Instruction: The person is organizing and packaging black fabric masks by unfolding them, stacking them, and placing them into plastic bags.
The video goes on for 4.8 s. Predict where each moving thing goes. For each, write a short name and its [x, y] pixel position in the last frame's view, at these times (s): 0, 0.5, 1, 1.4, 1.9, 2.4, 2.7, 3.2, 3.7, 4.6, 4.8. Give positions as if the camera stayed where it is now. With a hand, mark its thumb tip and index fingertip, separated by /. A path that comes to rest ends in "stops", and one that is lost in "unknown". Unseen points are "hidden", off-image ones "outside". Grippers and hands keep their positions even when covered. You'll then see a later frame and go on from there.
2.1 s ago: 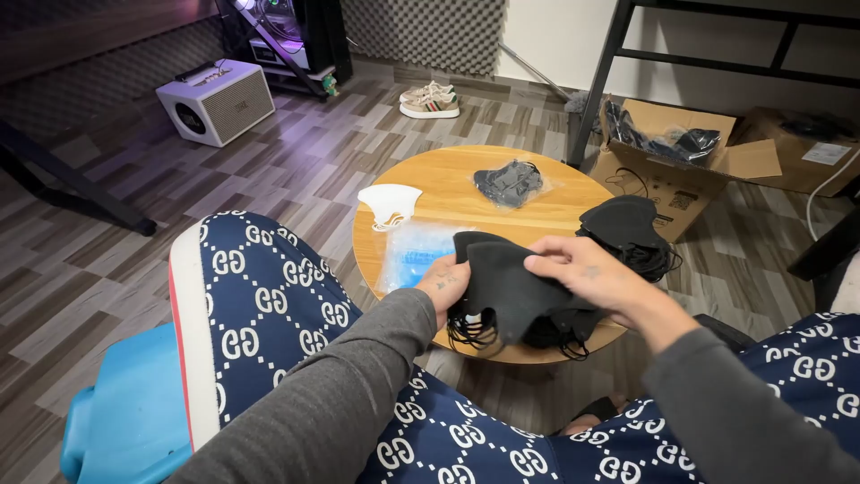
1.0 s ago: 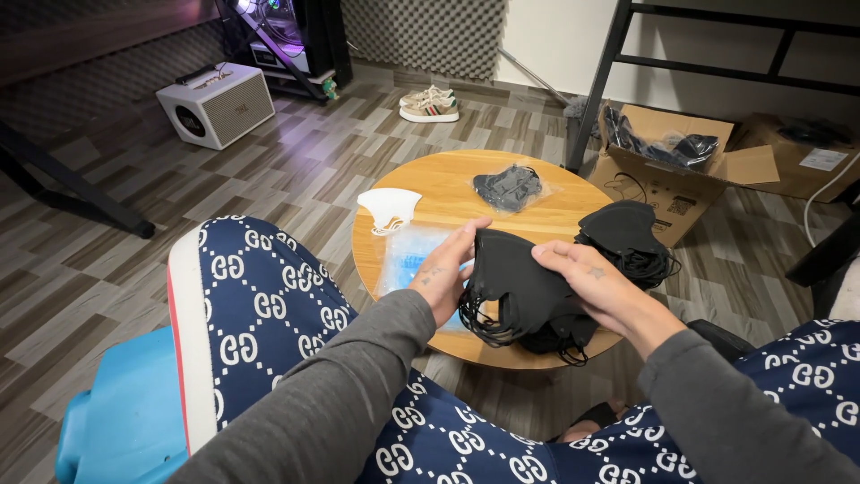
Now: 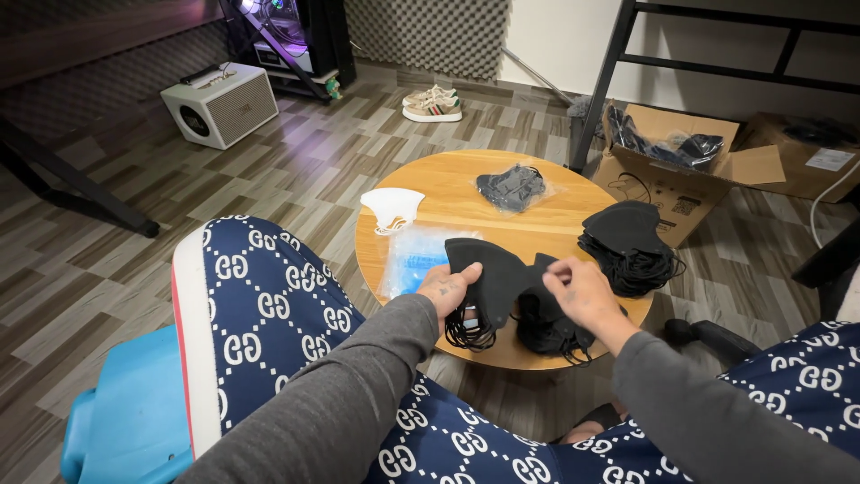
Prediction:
stack of black masks: [489, 278] [487, 277] [489, 277] [488, 278] [482, 273] [500, 279] [510, 282] [517, 268] [509, 269] [489, 276] [489, 276]
black fabric mask: [548, 284] [548, 284] [556, 285] [562, 282] [565, 299] [517, 279] hidden hidden hidden hidden hidden
left hand: [482, 262]/[473, 270] [490, 263]/[475, 270] [489, 262]/[474, 270] [490, 262]/[474, 269] [476, 253]/[460, 262] [517, 257]/[514, 276] [508, 248]/[508, 272] [476, 211]/[492, 213] [476, 203]/[488, 226] [485, 258]/[475, 266] [488, 258]/[477, 267]
right hand: [546, 276]/[551, 272] [560, 305]/[580, 275] [570, 296]/[590, 279] [590, 280]/[593, 270] [580, 276]/[564, 277] [523, 261]/[529, 253] [530, 259]/[538, 242] [538, 243]/[525, 254] [530, 246]/[516, 250] [560, 299]/[578, 271] [564, 292]/[581, 271]

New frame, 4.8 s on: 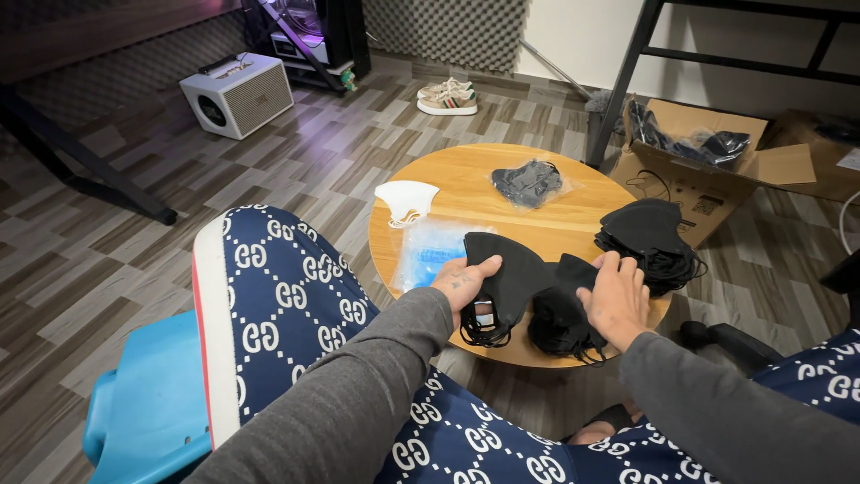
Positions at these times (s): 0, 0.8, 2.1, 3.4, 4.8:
stack of black masks: [505, 273] [498, 265] [532, 276] [516, 275] [509, 272]
black fabric mask: [571, 284] [545, 275] hidden hidden hidden
black fabric mask: hidden hidden hidden [575, 301] [580, 280]
left hand: [506, 255]/[493, 263] [528, 249]/[517, 256] [505, 215]/[506, 224] [516, 254]/[508, 269] [506, 251]/[500, 263]
right hand: [581, 292]/[599, 271] [556, 244]/[552, 235] [558, 245]/[550, 258] [582, 240]/[587, 240] [586, 271]/[601, 258]

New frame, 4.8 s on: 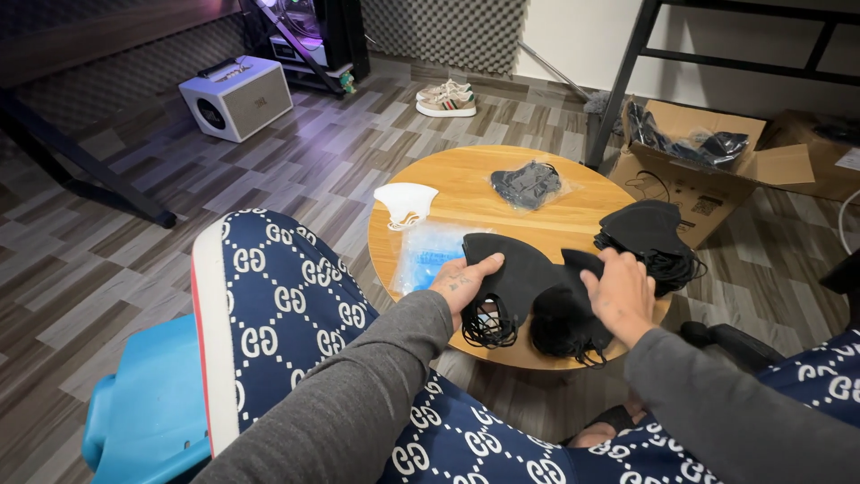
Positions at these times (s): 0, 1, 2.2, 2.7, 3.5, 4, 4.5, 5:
black fabric mask: [579, 281] [528, 280] hidden hidden hidden hidden hidden hidden
black fabric mask: hidden hidden hidden [565, 293] [565, 293] [569, 292] [592, 289] [537, 285]
left hand: [505, 253]/[499, 265] [517, 253]/[514, 270] [488, 222]/[512, 224] [504, 260]/[494, 273] [510, 264]/[499, 273] [512, 263]/[498, 271] [501, 255]/[483, 266] [524, 267]/[520, 274]
right hand: [585, 273]/[600, 259] [520, 263]/[532, 250] [543, 251]/[531, 258] [568, 281]/[575, 272] [577, 307]/[598, 285] [583, 305]/[600, 281] [609, 268]/[612, 260] [541, 265]/[538, 262]

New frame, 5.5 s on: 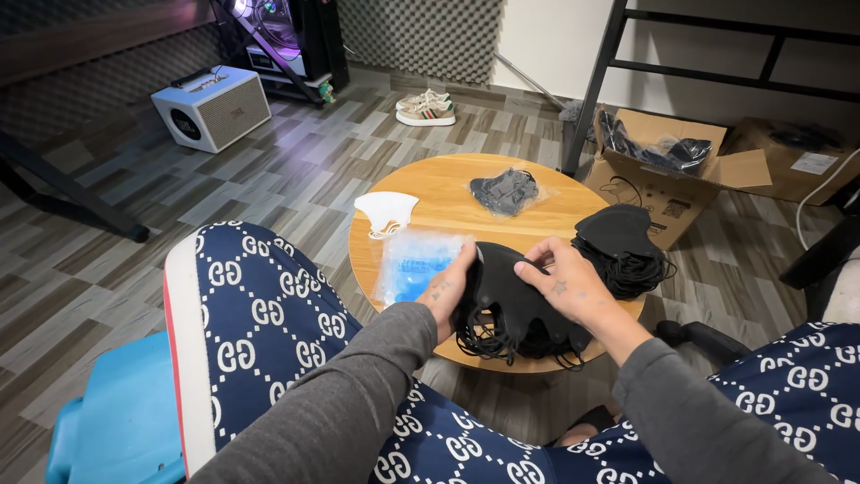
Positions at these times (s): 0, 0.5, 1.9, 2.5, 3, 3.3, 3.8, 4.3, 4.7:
stack of black masks: [503, 286] [508, 284] [486, 279] [488, 279] [485, 281] [478, 282] [482, 286] [504, 290] [506, 280]
black fabric mask: hidden hidden [540, 297] [547, 298] [557, 293] [563, 282] [505, 287] hidden hidden
left hand: [482, 235]/[488, 263] [491, 231]/[491, 251] [487, 261]/[473, 270] [490, 263]/[480, 271] [488, 264]/[477, 273] [474, 262]/[459, 269] [502, 265]/[498, 274] [493, 260]/[491, 279] [476, 225]/[486, 231]
right hand: [519, 270]/[528, 263] [532, 257]/[523, 269] [549, 309]/[561, 279] [562, 294]/[571, 284] [573, 277]/[569, 270] [580, 262]/[568, 260] [515, 273]/[522, 266] [513, 267]/[520, 257] [526, 255]/[515, 272]

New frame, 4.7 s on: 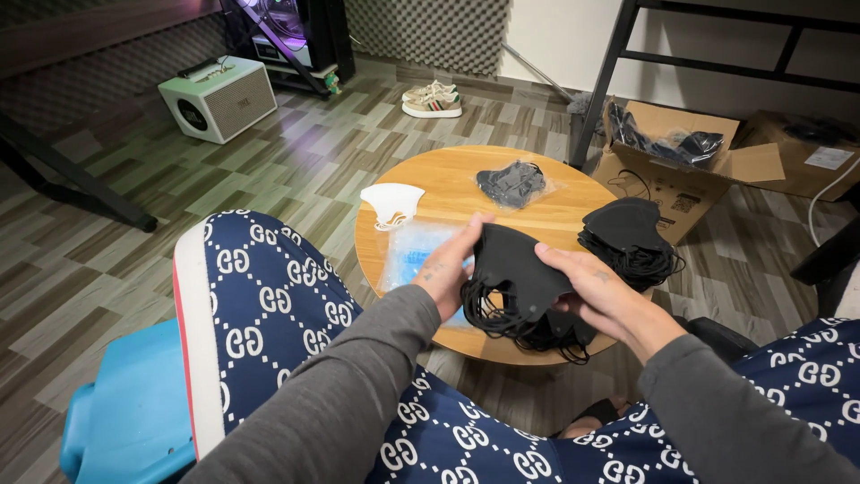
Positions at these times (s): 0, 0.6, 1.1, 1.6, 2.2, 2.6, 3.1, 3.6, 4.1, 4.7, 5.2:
stack of black masks: [515, 273] [512, 280] [488, 276] [489, 274] [480, 274] [484, 282] [504, 282] [509, 279] [511, 271] [506, 279] [487, 274]
black fabric mask: hidden hidden [548, 290] [548, 290] [586, 288] [514, 286] hidden hidden hidden hidden hidden
left hand: [485, 216]/[494, 223] [516, 239]/[512, 261] [487, 255]/[475, 264] [486, 259]/[473, 263] [476, 256]/[463, 262] [503, 264]/[500, 271] [508, 250]/[506, 266] [499, 245]/[491, 256] [474, 217]/[490, 215] [503, 261]/[493, 272] [487, 256]/[475, 265]
right hand: [535, 247]/[523, 265] [521, 245]/[514, 255] [550, 296]/[560, 275] [557, 306]/[576, 274] [604, 272]/[603, 261] [523, 267]/[524, 257] [523, 255]/[532, 252] [520, 245]/[517, 260] [532, 245]/[522, 262] [529, 235]/[520, 251] [553, 312]/[568, 284]

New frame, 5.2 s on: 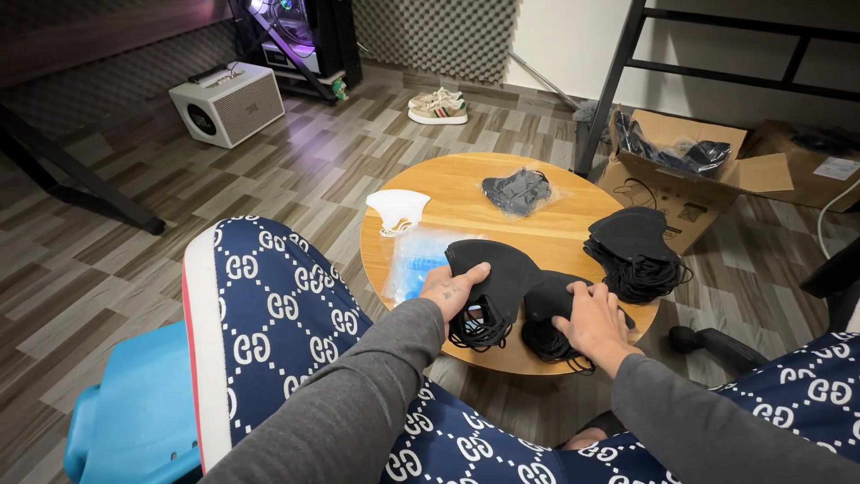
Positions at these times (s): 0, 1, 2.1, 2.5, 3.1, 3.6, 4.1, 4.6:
stack of black masks: [493, 280] [488, 280] [481, 279] [504, 285] [522, 289] [522, 279] [519, 283] [542, 295]
black fabric mask: [554, 298] [561, 295] [538, 298] [521, 282] hidden hidden hidden hidden
left hand: [493, 262]/[481, 271] [491, 263]/[480, 271] [495, 270]/[482, 276] [518, 268]/[510, 281] [512, 261]/[507, 273] [488, 225]/[500, 220] [483, 222]/[504, 224] [517, 272]/[505, 266]
right hand: [558, 319]/[573, 291] [584, 297]/[594, 283] [562, 278]/[540, 285] [543, 274]/[551, 268] [537, 274]/[548, 262] [544, 255]/[530, 268] [535, 256]/[525, 264] [527, 258]/[541, 279]

